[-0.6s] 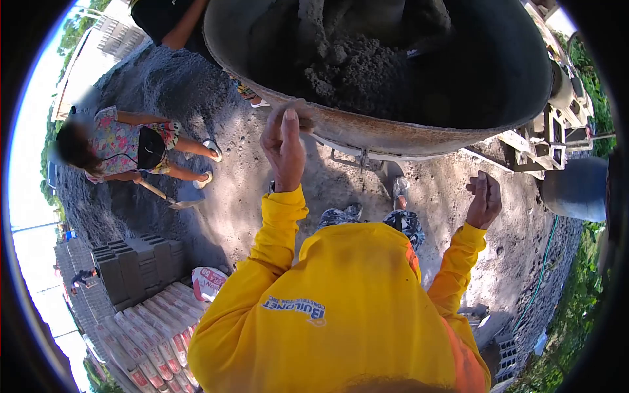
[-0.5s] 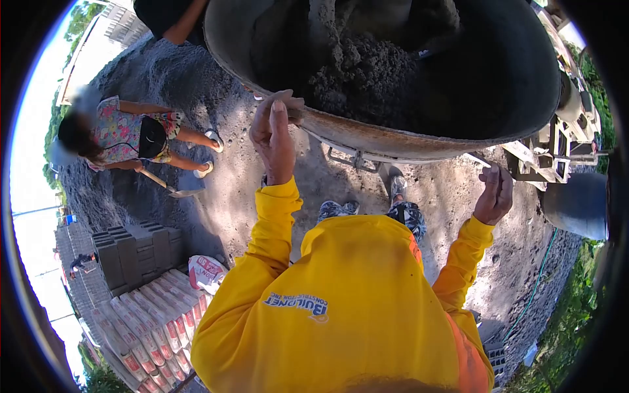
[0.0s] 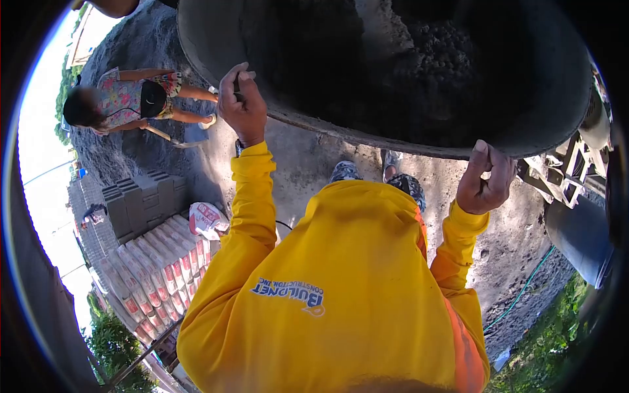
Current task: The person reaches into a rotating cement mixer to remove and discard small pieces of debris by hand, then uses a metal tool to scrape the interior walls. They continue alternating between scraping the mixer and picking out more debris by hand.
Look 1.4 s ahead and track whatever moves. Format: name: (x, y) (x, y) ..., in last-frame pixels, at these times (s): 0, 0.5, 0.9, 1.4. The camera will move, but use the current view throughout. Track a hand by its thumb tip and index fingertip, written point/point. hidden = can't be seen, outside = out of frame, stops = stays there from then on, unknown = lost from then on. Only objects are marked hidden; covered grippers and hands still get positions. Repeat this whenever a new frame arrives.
left hand: (246, 73)/(246, 66) (333, 61)/(335, 54) (339, 116)/(350, 104) (415, 113)/(413, 96)
right hand: (482, 142)/(483, 144) (470, 115)/(471, 118) (479, 124)/(480, 121) (480, 134)/(483, 128)

